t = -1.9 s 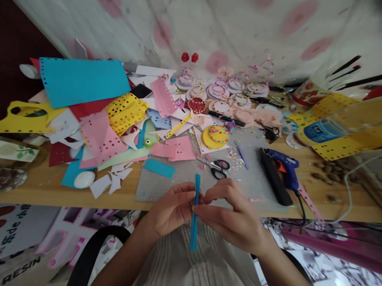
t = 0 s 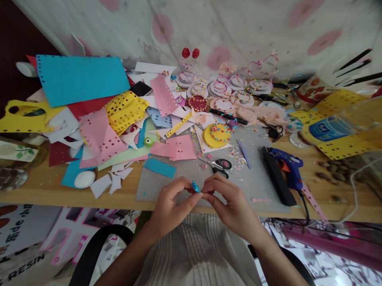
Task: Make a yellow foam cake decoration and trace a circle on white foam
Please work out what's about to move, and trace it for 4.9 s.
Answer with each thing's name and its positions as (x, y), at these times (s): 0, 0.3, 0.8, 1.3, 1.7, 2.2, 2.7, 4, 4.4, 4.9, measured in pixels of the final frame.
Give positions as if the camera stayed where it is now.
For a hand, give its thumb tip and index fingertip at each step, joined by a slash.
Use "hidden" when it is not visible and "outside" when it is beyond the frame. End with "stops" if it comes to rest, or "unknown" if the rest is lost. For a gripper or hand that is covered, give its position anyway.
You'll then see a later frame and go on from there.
narrow folded blue paper strip: (196, 188) (196, 185) (189, 144) (185, 144) (186, 144) (185, 145) (185, 146) (189, 146) (189, 150) (196, 157)
left hand: (199, 193)/(198, 192) (198, 190)/(200, 187) (192, 149)/(192, 142) (188, 147)/(190, 144) (187, 144)/(190, 144) (189, 149)/(186, 141) (183, 138)/(185, 142) (188, 145)/(184, 143) (189, 148)/(186, 148) (197, 157)/(198, 157)
right hand: (204, 193)/(204, 199) (206, 188)/(202, 193) (196, 147)/(191, 149) (195, 153)/(191, 149) (194, 152)/(192, 150) (193, 150)/(193, 150) (194, 150)/(192, 150) (197, 151)/(195, 152) (194, 152)/(194, 156) (198, 167)/(202, 181)

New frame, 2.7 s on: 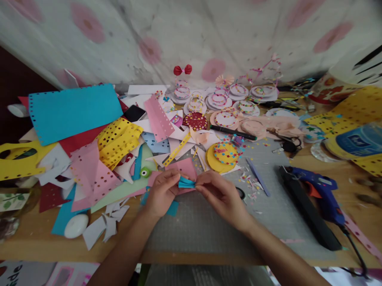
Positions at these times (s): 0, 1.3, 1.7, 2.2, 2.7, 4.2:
narrow folded blue paper strip: (186, 184) (191, 183) (192, 187) (201, 202) (206, 231) (192, 207)
black-handled scissors: (239, 193) (239, 193) (239, 193) (239, 193) (239, 193) (249, 221)
left hand: (183, 175)/(186, 177) (190, 184)/(185, 179) (192, 186)/(188, 184) (202, 208)/(203, 201) (205, 232)/(205, 238) (189, 214)/(190, 214)
right hand: (198, 188)/(195, 188) (202, 188)/(199, 190) (198, 191)/(198, 196) (205, 216)/(213, 233) (211, 234)/(212, 238) (241, 228)/(244, 231)

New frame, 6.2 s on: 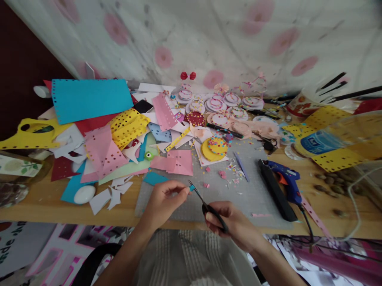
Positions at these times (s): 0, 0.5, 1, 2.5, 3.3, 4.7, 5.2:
narrow folded blue paper strip: (192, 188) (195, 189) (192, 199) (194, 196) (162, 159) (205, 176) (210, 176)
black-handled scissors: (209, 209) (210, 210) (210, 219) (213, 217) (199, 176) (196, 170) (196, 170)
left hand: (189, 189)/(189, 195) (189, 188)/(191, 187) (198, 208)/(194, 203) (195, 197)/(193, 198) (170, 177)/(161, 158) (201, 178)/(202, 179) (207, 175)/(207, 175)
right hand: (204, 214)/(211, 226) (208, 215)/(208, 228) (216, 226)/(208, 239) (219, 226)/(217, 235) (202, 183)/(200, 178) (209, 176)/(205, 176) (215, 177)/(211, 175)

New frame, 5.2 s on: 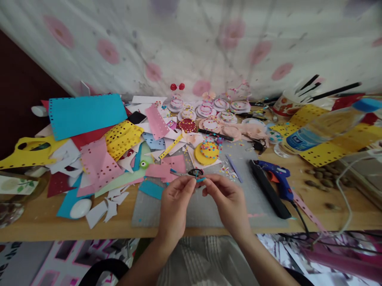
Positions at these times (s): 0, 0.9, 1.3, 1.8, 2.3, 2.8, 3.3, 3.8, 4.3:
narrow folded blue paper strip: (199, 180) (191, 180) (190, 181) (190, 202) (196, 221) (200, 208) (195, 196) (198, 173) (196, 174)
left hand: (196, 180)/(197, 180) (188, 182)/(189, 184) (187, 183)/(189, 188) (189, 205)/(188, 206) (195, 231)/(194, 233) (198, 218)/(196, 219) (194, 200)/(194, 204) (196, 176)/(197, 177) (192, 173)/(192, 171)
right hand: (204, 181)/(201, 179) (191, 182)/(190, 184) (193, 180)/(190, 184) (197, 207)/(196, 210) (202, 240)/(202, 240) (206, 214)/(208, 219) (196, 195)/(199, 195) (201, 175)/(202, 170) (200, 174)/(200, 172)

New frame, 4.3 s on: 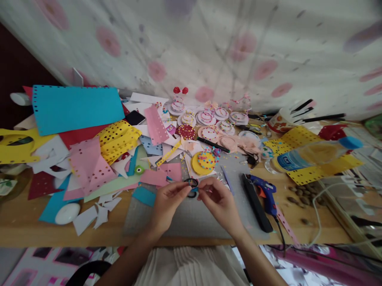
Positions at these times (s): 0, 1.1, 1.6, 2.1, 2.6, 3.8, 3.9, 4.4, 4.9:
narrow folded blue paper strip: (195, 190) (194, 193) (193, 192) (192, 184) (189, 185) hidden hidden (115, 170) (115, 170)
small blue paper rectangle: (144, 196) (144, 196) (144, 196) (144, 196) (144, 196) (153, 202) (154, 202) (147, 199) (159, 207)
left hand: (190, 188)/(191, 185) (192, 191)/(196, 193) (192, 192)/(195, 191) (189, 187)/(192, 185) (184, 185)/(188, 184) (113, 191)/(113, 181) (119, 194)/(119, 184) (137, 194)/(136, 201) (154, 193)/(154, 195)
right hand: (199, 191)/(199, 189) (192, 190)/(191, 189) (194, 190)/(192, 187) (193, 185)/(192, 182) (191, 184)/(190, 182) (162, 202)/(160, 202) (164, 202)/(163, 204) (161, 212)/(160, 214) (170, 223)/(160, 221)

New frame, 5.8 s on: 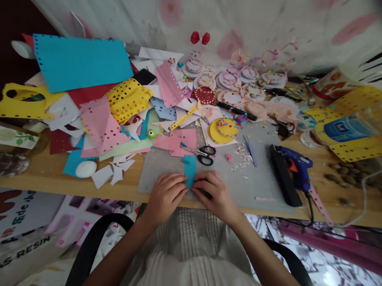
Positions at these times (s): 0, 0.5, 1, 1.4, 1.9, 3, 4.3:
small blue paper rectangle: (190, 170) (190, 169) (189, 170) (189, 170) (188, 193) (195, 151) (199, 125)
left hand: (186, 189)/(190, 189) (186, 184)/(187, 185) (184, 183)/(190, 172) (179, 180)/(190, 168) (173, 155)/(183, 148) (195, 141)/(195, 142) (193, 141)/(196, 140)
right hand: (195, 189)/(192, 189) (195, 183)/(196, 185) (197, 204)/(191, 190) (192, 193)/(188, 185) (200, 215)/(193, 211) (200, 145)/(198, 139) (201, 143)/(201, 143)

